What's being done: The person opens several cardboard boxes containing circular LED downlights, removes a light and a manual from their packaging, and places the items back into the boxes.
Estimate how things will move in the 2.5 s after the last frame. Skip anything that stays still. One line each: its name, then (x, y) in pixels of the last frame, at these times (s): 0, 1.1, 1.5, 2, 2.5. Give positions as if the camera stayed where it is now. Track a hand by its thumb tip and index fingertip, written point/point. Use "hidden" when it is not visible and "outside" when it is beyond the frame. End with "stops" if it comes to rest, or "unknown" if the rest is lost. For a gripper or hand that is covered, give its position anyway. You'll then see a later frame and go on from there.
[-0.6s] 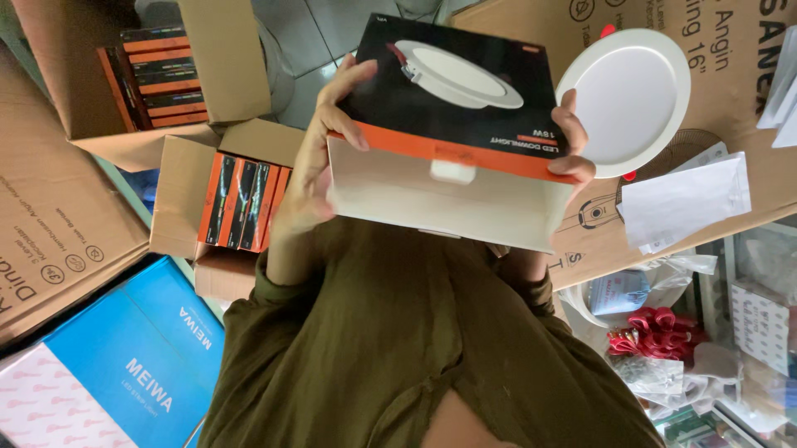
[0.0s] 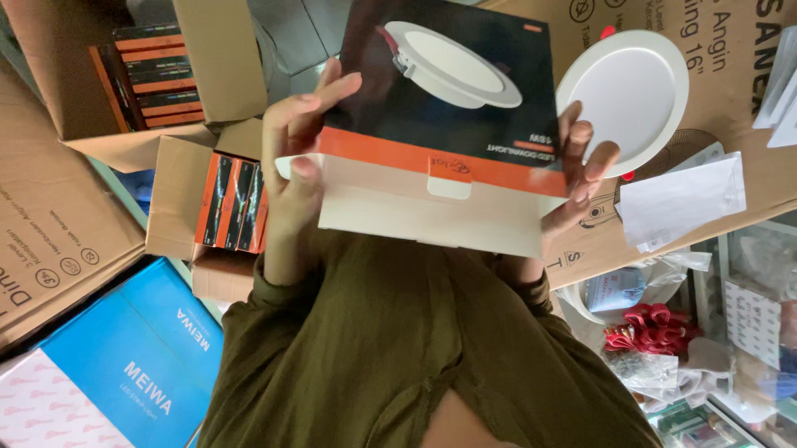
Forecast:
black and orange LED downlight box: (442, 124) (465, 169) (468, 170) (457, 170) (439, 129)
left hand: (302, 169)/(312, 106) (369, 261)/(363, 88) (399, 226)/(341, 77) (409, 197)/(376, 124) (385, 164)/(350, 142)
right hand: (572, 189)/(581, 172) (599, 204)/(570, 92) (532, 231)/(577, 110) (507, 219)/(558, 131) (618, 125)/(691, 104)

